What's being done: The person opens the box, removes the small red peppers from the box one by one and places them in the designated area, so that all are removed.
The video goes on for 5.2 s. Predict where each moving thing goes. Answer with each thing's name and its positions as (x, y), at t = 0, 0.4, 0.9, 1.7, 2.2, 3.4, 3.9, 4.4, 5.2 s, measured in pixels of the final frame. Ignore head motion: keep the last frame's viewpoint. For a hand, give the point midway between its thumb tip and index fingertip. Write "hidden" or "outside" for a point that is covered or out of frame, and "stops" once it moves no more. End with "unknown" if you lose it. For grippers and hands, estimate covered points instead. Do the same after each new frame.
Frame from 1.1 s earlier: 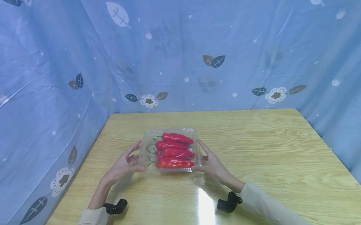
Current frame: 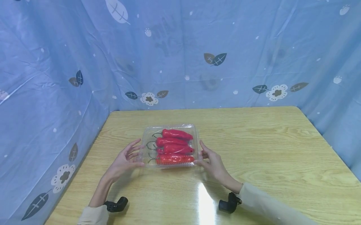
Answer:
clear plastic clamshell box: (170, 146) (170, 147) (169, 146) (168, 145) (167, 138) (164, 151) (164, 155) stops
left hand: (142, 152) (141, 152) (135, 154) (142, 158) (142, 161) (135, 183) (135, 183) (134, 180) (134, 180)
right hand: (199, 152) (197, 155) (196, 160) (199, 146) (190, 111) (184, 113) (187, 118) (184, 111) (166, 149)

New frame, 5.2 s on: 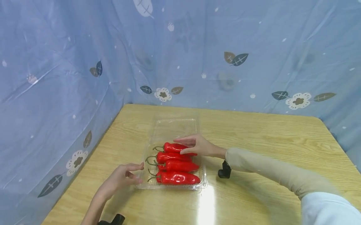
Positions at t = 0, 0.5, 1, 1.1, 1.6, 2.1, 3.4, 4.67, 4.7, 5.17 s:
red pepper with green stem: (180, 149) (180, 149) (179, 149) (179, 150) (178, 150) (181, 152) (220, 138) (215, 124) stops
right hand: (178, 148) (172, 147) (171, 150) (171, 150) (173, 151) (177, 154) (219, 133) (216, 120) stops

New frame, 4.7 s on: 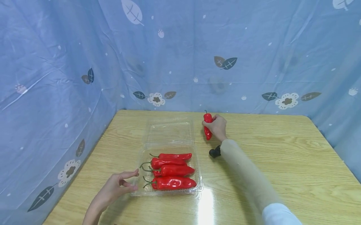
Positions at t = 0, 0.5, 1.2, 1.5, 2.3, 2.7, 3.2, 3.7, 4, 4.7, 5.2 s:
right hand: (208, 122) (208, 124) (207, 125) (207, 125) (206, 125) (208, 124) (212, 118) (203, 122) (193, 138) (178, 173) (168, 174)

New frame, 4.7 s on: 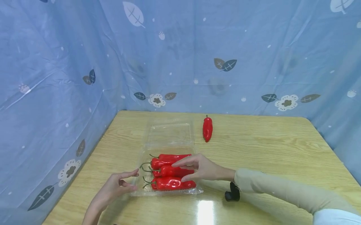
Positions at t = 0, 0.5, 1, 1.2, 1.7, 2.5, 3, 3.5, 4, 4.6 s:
red pepper with green stem: (177, 171) (177, 171) (178, 171) (177, 170) (176, 168) (180, 169) (186, 171) (189, 172) (194, 168) (197, 169)
right hand: (178, 173) (168, 174) (165, 175) (167, 175) (167, 173) (172, 178) (176, 180) (183, 185) (181, 183) (190, 184)

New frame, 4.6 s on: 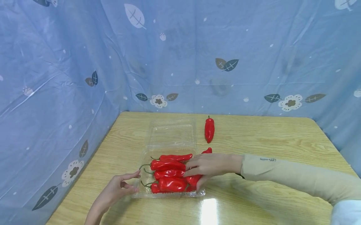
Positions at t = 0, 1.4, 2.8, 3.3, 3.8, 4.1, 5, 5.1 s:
red pepper with green stem: (199, 170) (231, 148) (224, 130) stops
right hand: (191, 185) (226, 140) (225, 124) (224, 125) (223, 125) (223, 126) (232, 120) (232, 119)

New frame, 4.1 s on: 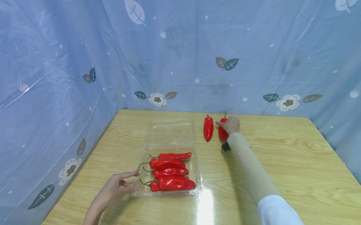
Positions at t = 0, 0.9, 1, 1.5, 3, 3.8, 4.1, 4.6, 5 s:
right hand: (222, 125) (231, 119) (232, 119) (225, 125) (170, 176) (157, 189) (157, 187) (160, 185) (162, 185)

